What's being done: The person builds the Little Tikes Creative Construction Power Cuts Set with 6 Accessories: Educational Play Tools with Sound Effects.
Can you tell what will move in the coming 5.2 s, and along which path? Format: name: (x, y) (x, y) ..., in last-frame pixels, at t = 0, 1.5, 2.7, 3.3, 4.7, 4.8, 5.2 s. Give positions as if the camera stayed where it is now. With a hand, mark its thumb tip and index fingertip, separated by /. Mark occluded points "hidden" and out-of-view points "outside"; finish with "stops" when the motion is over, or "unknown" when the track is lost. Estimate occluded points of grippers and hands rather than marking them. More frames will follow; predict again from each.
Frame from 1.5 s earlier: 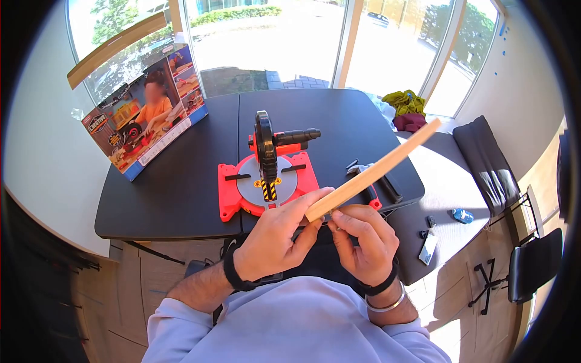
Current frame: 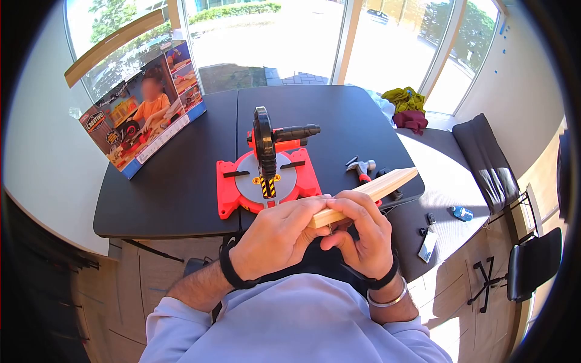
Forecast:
light wooden toy plank: (365, 195) (363, 187) (366, 192) (365, 196) (331, 207) (321, 200) (278, 185)
left hand: (324, 227)/(326, 197) (329, 242)/(329, 218) (327, 238)/(339, 210) (330, 235)/(333, 213) (303, 212)/(297, 189) (286, 200)/(281, 178) (218, 159)/(212, 144)
right hand: (319, 235)/(331, 198) (339, 221)/(341, 201) (333, 228)/(342, 208) (327, 234)/(340, 211) (350, 224)/(357, 224) (382, 199)/(389, 195) (345, 190)/(348, 186)

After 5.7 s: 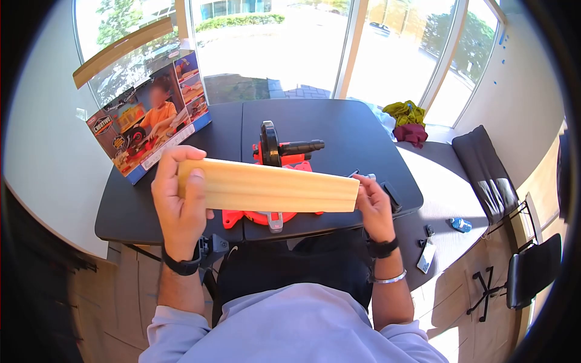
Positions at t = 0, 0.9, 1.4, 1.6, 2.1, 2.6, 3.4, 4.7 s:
light wooden toy plank: (269, 188) (294, 229) (275, 193) (276, 192) (297, 190) (285, 194) (270, 196) (265, 196)
red and black toy miter saw: (271, 164) (271, 164) (271, 164) (271, 164) (271, 164) (264, 184) stops
left hand: (197, 165)/(199, 154) (215, 161)/(208, 165) (235, 180)/(226, 168) (247, 208)/(243, 178) (264, 207)/(260, 184) (265, 207)/(254, 181) (265, 210)/(254, 187) (248, 211)/(247, 183)
right hand: (356, 185)/(353, 173) (343, 237)/(341, 199) (319, 200)/(319, 170) (319, 197)/(316, 167) (315, 153)/(314, 127) (292, 175)/(288, 163) (280, 193)/(292, 184) (278, 179)/(290, 175)

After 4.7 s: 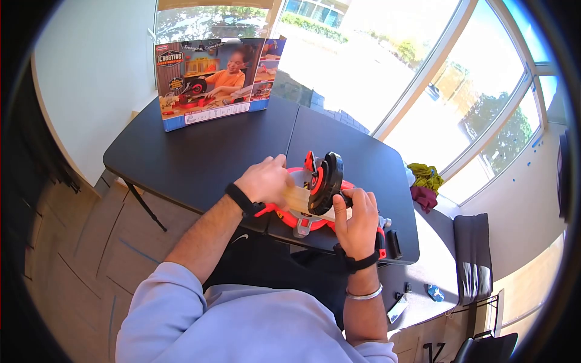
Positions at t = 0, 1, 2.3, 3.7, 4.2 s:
light wooden toy plank: (300, 201) (285, 194) (208, 153) stops
left hand: (283, 208)/(291, 182) (241, 195)/(257, 175) (281, 196)/(284, 182) (281, 197)/(282, 178) (275, 201)/(282, 167)
right hand: (335, 193)/(345, 194) (341, 183)/(351, 184) (327, 220)/(340, 220) (356, 171)/(362, 154) (294, 241)/(343, 204)

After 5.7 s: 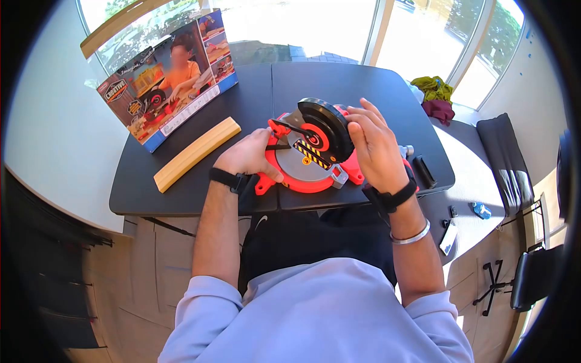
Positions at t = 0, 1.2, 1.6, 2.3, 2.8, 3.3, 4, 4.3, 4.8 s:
left hand: (278, 180)/(270, 131) (277, 180)/(271, 135) (278, 179)/(270, 131) (309, 229)/(309, 201) (314, 251)/(318, 235) (312, 242)/(316, 231) (315, 244)/(317, 233) stops
right hand: (350, 121)/(349, 114) (350, 126)/(359, 94) (387, 189)/(393, 153) (384, 225)/(388, 209) (358, 225)/(360, 220) (350, 228)/(352, 224) (338, 144)/(351, 95) (336, 158)/(351, 107) (337, 178)/(354, 137)

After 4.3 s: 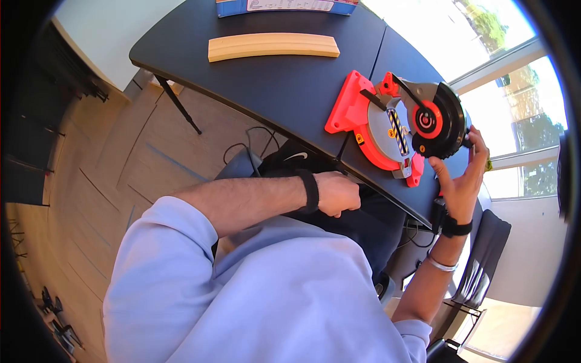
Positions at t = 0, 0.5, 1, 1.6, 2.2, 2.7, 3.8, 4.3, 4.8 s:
left hand: (336, 213)/(340, 205) (335, 214)/(341, 205) (335, 215)/(341, 206) (339, 215)/(344, 205) (375, 169)/(386, 154) (370, 161)/(385, 139) (370, 159)/(385, 142) (368, 157)/(384, 142) unknown
right hand: (428, 157)/(470, 130) (411, 172)/(447, 151) (410, 170)/(447, 152) (406, 172)/(445, 149) (406, 170)/(446, 148) (422, 164)/(458, 140) (492, 247)/(499, 251) (500, 258)/(504, 259) (443, 216)/(460, 214)

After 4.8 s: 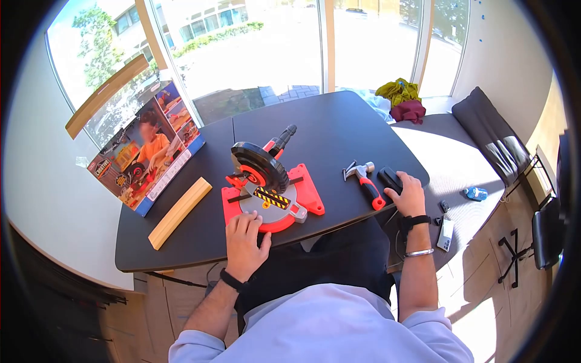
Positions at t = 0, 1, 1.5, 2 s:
black plastic oblong accessory: (390, 181) (448, 161) (438, 153) (424, 161)
right hand: (388, 188)/(400, 168) (454, 172)/(451, 139) (443, 162)/(437, 139) (426, 162)/(427, 150)

